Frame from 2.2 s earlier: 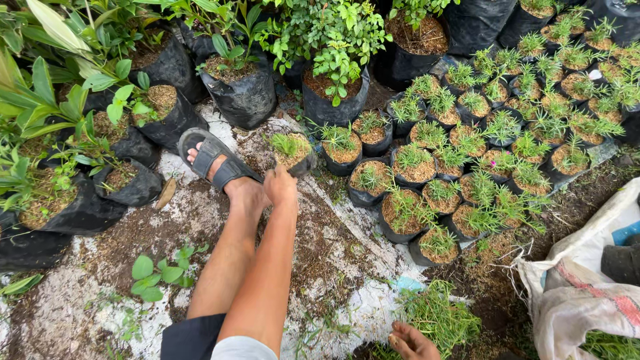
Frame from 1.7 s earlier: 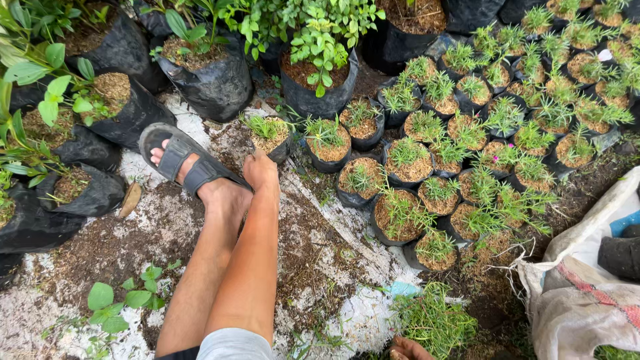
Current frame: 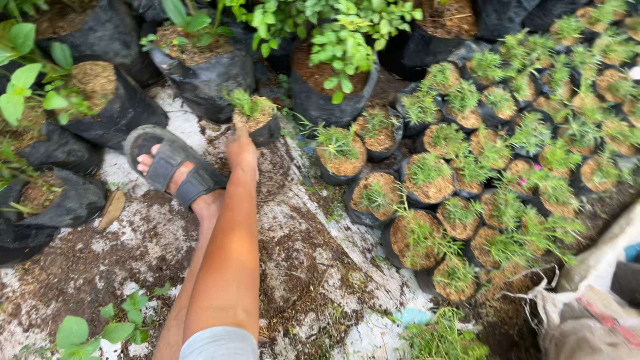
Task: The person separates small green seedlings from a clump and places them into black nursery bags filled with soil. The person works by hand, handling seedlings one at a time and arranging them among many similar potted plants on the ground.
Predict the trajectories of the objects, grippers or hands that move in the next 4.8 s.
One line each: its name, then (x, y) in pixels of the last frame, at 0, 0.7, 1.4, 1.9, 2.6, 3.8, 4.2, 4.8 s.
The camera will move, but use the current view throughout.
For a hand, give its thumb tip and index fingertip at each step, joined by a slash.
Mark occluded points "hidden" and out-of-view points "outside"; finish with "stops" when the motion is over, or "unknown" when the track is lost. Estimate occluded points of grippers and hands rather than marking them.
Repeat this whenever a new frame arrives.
small black nursery bag with seedlings: (257, 120) (272, 122) stops
left hand: (239, 126)/(246, 136) (314, 228)/(309, 226) (334, 305)/(334, 300) (343, 301)/(336, 283) (335, 317)/(348, 305) (331, 314)/(333, 307) outside/(358, 348) outside

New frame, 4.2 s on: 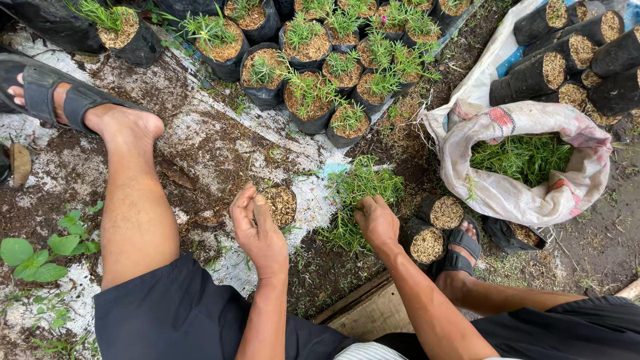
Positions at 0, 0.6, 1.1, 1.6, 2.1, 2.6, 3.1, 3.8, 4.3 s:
small bunch of green seedlings: hidden (380, 200) (352, 208) (289, 193) (296, 192) (325, 212) (354, 216) (365, 213) (338, 215)
left hand: (259, 200)/(255, 190) (339, 216)/(343, 214) (347, 211)/(349, 206) (290, 198)/(292, 195) (298, 199)/(300, 198) (328, 212)/(331, 210) (354, 213)/(353, 212) (373, 230)/(377, 238) (345, 213)/(343, 207)
right hand: (357, 211)/(360, 204) (409, 199)/(408, 194) (372, 215)/(372, 212) (359, 235)/(360, 231) (386, 216)/(382, 218) (391, 214)/(388, 215) (370, 223)/(368, 220) (381, 209)/(381, 205) (368, 220)/(364, 215)

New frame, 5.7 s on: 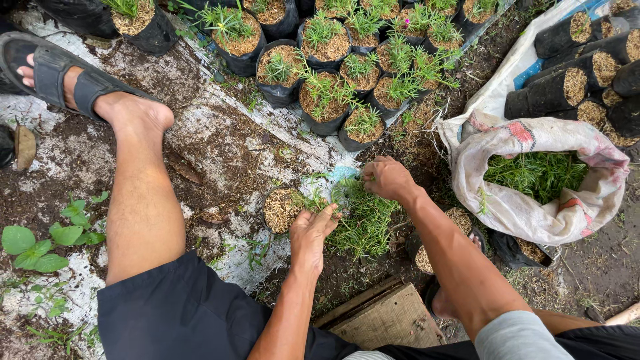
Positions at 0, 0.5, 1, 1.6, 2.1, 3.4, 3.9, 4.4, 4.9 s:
small black soil-filled nursery bag: (282, 210) (282, 210) (282, 210) (282, 210) (282, 210) (266, 208) (269, 208) (275, 210) (286, 207)
small bunch of green seedlings: (314, 202) (331, 203) (342, 206) (344, 204) (347, 205) (221, 208) (230, 209) (249, 203) (283, 200)
left hand: (329, 209)/(325, 215) (347, 214)/(347, 215) (349, 216)/(351, 215) (348, 215)/(348, 214) (371, 218)/(367, 228) (241, 208)/(240, 201) (250, 206)/(249, 201) (260, 204)/(254, 199) (281, 207)/(275, 197)
right hand: (367, 187)/(370, 181) (390, 193)/(388, 192) (369, 219)/(369, 212) (364, 224)/(365, 215) (373, 230)/(371, 225) (289, 226)/(279, 208) (289, 212)/(285, 206) (295, 230)/(283, 207) (299, 222)/(299, 190)

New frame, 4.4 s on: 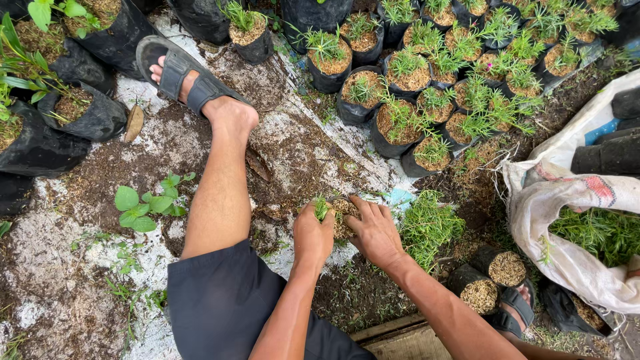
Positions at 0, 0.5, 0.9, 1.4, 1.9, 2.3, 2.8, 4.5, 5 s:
small black soil-filled nursery bag: (341, 219) (356, 218) (348, 217) (338, 220) (339, 215) (345, 215) (299, 112) (279, 61) (279, 61)
small bunch of green seedlings: (320, 208) (351, 212) (351, 216) (337, 218) (338, 212) (340, 213) (288, 108) hidden (267, 49)
left hand: (331, 211)/(325, 206) (347, 217)/(343, 207) (350, 231)/(340, 203) (331, 233)/(327, 207) (331, 224)/(331, 208) (327, 217)/(322, 225) (283, 127)/(289, 136) (312, 129)/(314, 137) (317, 152)/(314, 158)
right hand: (355, 241)/(348, 218) (365, 235)/(371, 205) (362, 219)/(360, 207) (358, 215)/(346, 202) (353, 219)/(344, 200) (372, 207)/(376, 196) (353, 201)/(364, 179) outside outside

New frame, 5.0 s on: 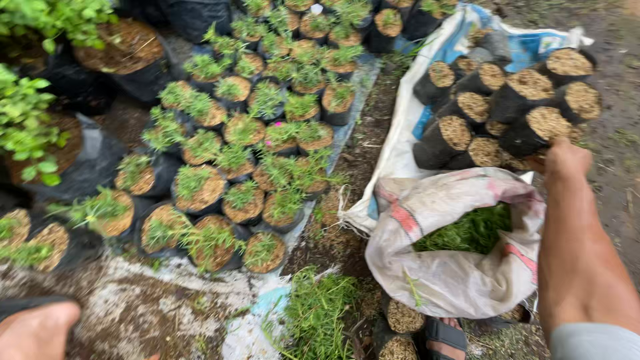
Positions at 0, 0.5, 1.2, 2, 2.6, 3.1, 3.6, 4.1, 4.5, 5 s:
small black soil-filled nursery bag: (537, 131) (355, 187) outside outside stops
small bunch of green seedlings: hidden hidden hidden hidden (312, 326) (294, 345) (275, 338) (269, 348) (276, 345) (274, 344)
left hand: (135, 339)/(143, 339) outside outside outside outside (289, 359)/(291, 359) (278, 352)/(283, 352) outside/(283, 355) outside outside/(284, 358)
right hand: (562, 134)/(552, 137) (384, 186)/(385, 196) (276, 355)/(283, 343) (326, 301)/(335, 299) (324, 342)/(323, 342) (314, 350)/(318, 342) outside/(319, 341) (319, 323)/(319, 312) (325, 343)/(330, 340) (325, 322)/(329, 317)

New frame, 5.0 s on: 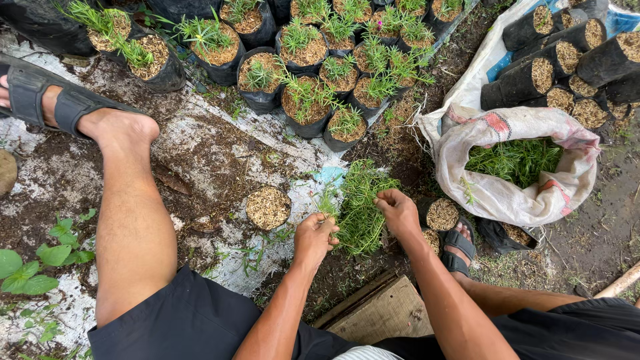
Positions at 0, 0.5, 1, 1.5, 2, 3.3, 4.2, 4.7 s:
right hand: (375, 201)/(376, 200) (358, 204)/(358, 196) (375, 196)/(375, 201) (351, 211)/(356, 214) (346, 218)/(345, 212) (370, 185)/(367, 182) (374, 181)/(370, 182) (351, 201)/(351, 197)

